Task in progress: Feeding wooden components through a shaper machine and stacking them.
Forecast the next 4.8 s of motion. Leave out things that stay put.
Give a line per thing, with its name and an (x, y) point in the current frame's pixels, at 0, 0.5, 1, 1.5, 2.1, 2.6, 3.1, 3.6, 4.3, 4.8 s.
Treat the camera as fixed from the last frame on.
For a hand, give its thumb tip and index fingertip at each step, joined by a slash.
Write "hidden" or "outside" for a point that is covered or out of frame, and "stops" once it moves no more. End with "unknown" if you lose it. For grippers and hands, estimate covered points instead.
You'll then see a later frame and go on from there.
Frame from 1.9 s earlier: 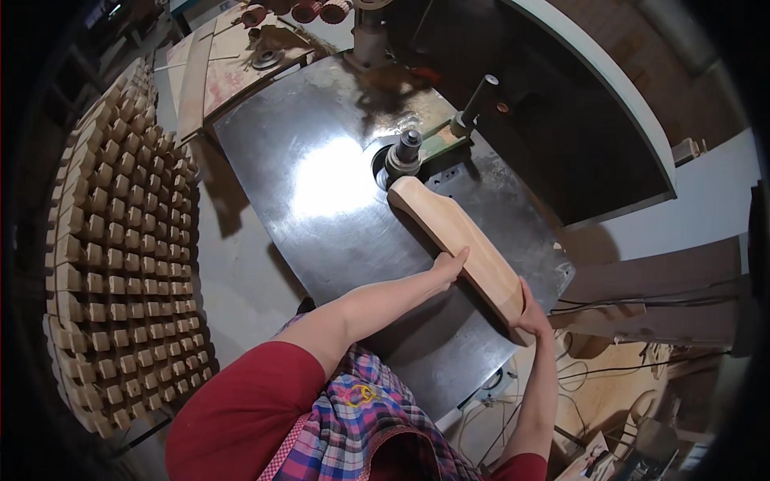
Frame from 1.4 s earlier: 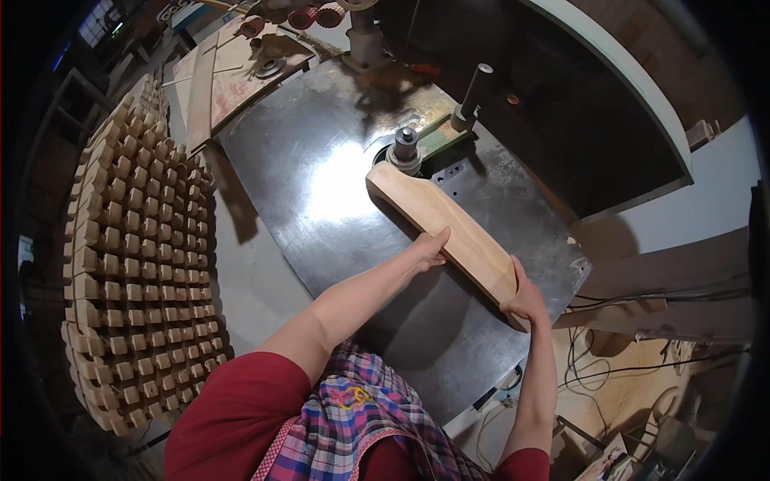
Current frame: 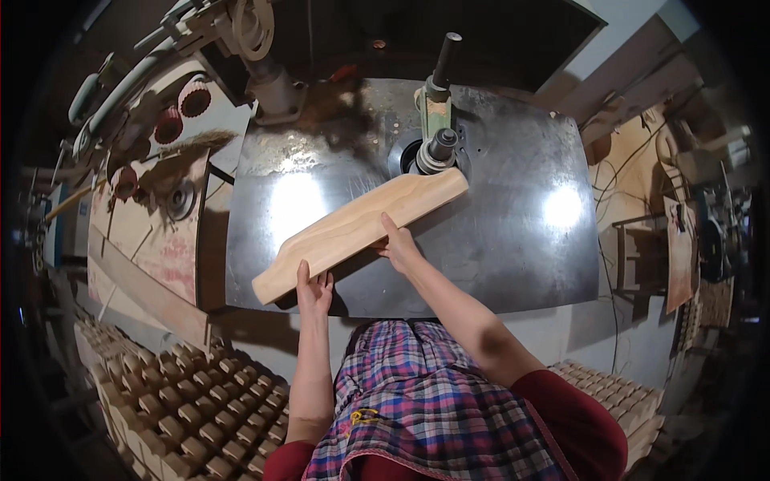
curved wooden piece: (356, 226) (328, 227) (326, 212) (336, 231) (441, 251) (510, 228) (492, 212) (423, 225) (348, 232) (322, 229)
left hand: (303, 262)/(311, 258) (272, 271)/(282, 267) (284, 269)/(294, 266) (324, 297)/(332, 289) (395, 256)/(394, 252) (477, 232)/(474, 231) (450, 217)/(451, 221) (385, 239)/(391, 236) (318, 257)/(326, 252) (292, 253)/(301, 247)
right hand: (386, 216)/(377, 229) (350, 221)/(347, 231) (347, 201)/(343, 211) (330, 254)/(330, 251) (462, 247)/(457, 249) (550, 275)/(550, 238) (529, 252)/(526, 215) (465, 273)/(468, 264) (389, 224)/(380, 239) (365, 216)/(361, 229)

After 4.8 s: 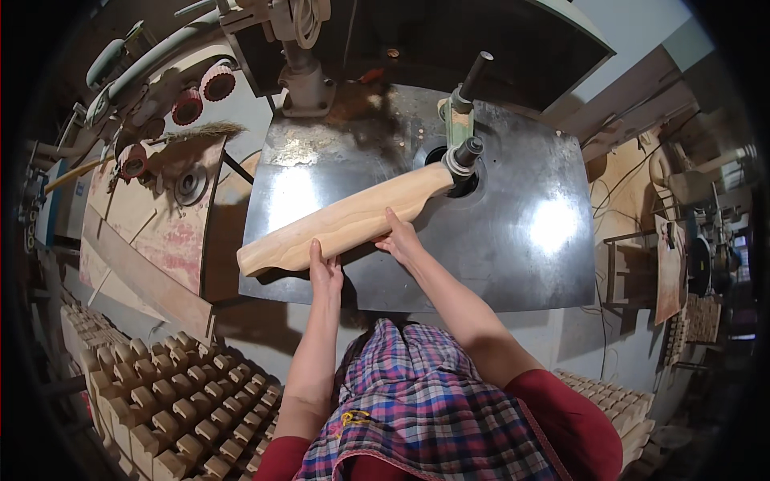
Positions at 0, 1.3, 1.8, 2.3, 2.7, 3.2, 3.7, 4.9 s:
curved wooden piece: (345, 222) (244, 434) outside outside outside outside outside hidden
left hand: (314, 244)/(321, 240) (249, 403)/(222, 395) outside outside outside outside/(410, 480) (423, 463)/(425, 459) (463, 449)/(463, 442)
right hand: (390, 213)/(382, 225) (268, 442)/(214, 467) outside outside outside outside outside outside

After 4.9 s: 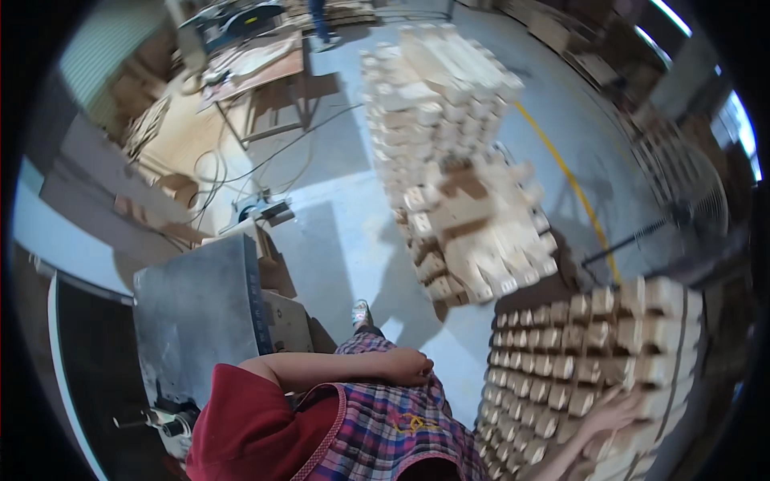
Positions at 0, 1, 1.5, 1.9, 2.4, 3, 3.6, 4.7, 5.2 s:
curved wooden piece: (259, 60) (259, 60) (259, 60) (259, 60) (260, 62) (260, 71) (234, 121) (191, 306) (177, 331)
left hand: (423, 379)/(420, 371) (320, 175)/(318, 180) (299, 116)/(298, 122) (271, 94)/(267, 98) (262, 100)/(259, 107) (277, 93)/(277, 98) (243, 127)/(239, 140) (202, 328)/(210, 324) (180, 353)/(191, 347)
right hand: (622, 387)/(640, 388) (320, 171)/(322, 166) (301, 121)/(299, 120) (291, 102)/(288, 102) (273, 72)/(268, 69) (275, 76)/(265, 84) (235, 120)/(246, 135) (227, 225)/(198, 246) (223, 270)/(194, 274)

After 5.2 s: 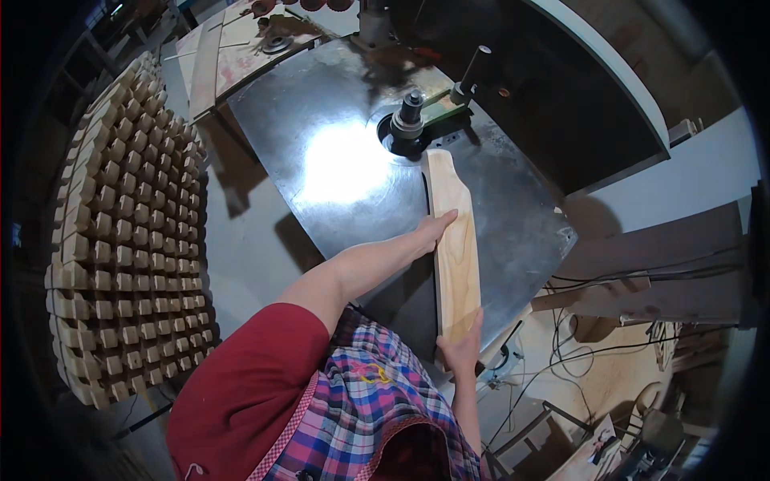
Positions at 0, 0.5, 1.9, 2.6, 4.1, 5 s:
curved wooden piece: (456, 244) (446, 219) (445, 186) (352, 161) (314, 90) (302, 94)
left hand: (454, 209)/(451, 220) (449, 185)/(447, 199) (433, 176)/(432, 205) (318, 142)/(331, 158) (273, 96)/(280, 105) (269, 120)/(281, 127)
right hand: (443, 339)/(483, 311) (440, 320)/(479, 289) (497, 268)/(504, 223) (357, 214)/(350, 227) (340, 107)/(333, 116) (295, 114)/(295, 121)

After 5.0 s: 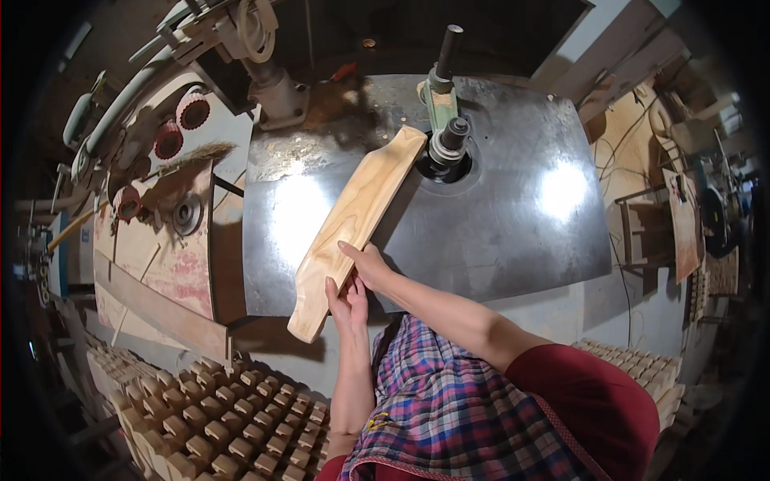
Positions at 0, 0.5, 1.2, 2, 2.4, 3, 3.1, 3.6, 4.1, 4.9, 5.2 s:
curved wooden piece: (353, 224) (385, 233) (522, 215) (488, 191) (421, 209) (363, 235) (357, 236) (340, 227) (336, 295) outside outside
left hand: (327, 278)/(337, 268) (405, 281)/(397, 271) (499, 221)/(499, 222) (451, 195)/(449, 196) unknown
right hand: (344, 245)/(341, 249) (389, 238)/(387, 241) (564, 252)/(560, 213) (528, 220)/(527, 189) (472, 197)/(459, 222) (409, 213)/(403, 238) (403, 214)/(397, 240) (383, 203)/(384, 227) (440, 306)/(430, 301) (369, 479)/(326, 479) outside

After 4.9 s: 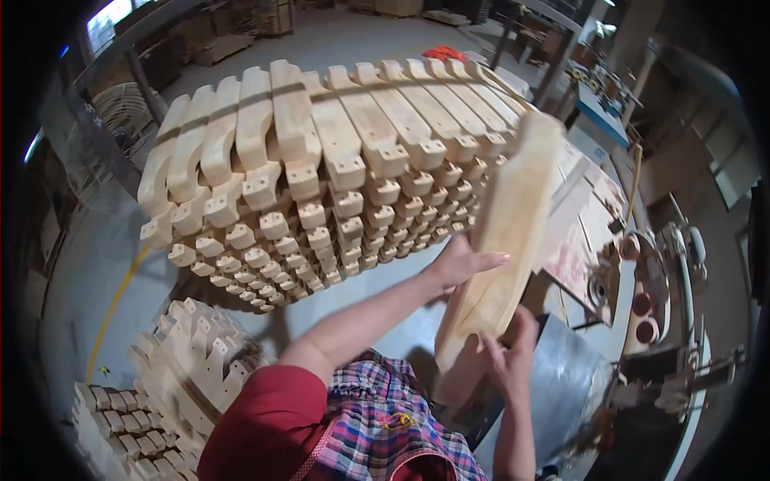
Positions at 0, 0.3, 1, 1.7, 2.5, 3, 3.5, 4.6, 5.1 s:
curved wooden piece: (499, 253) (449, 216) (352, 95) (322, 115) hidden hidden hidden hidden hidden
left hand: (502, 261)/(499, 251) (479, 230)/(479, 211) (316, 165)/(309, 143) (311, 242)/(304, 235) (320, 334)/(314, 335) (310, 478)/(310, 473) outside unknown
right hand: (484, 343)/(512, 312) (493, 195)/(497, 134) (362, 82)/(357, 96) (323, 96)/(319, 105) (288, 261)/(266, 258) outside outside outside unknown

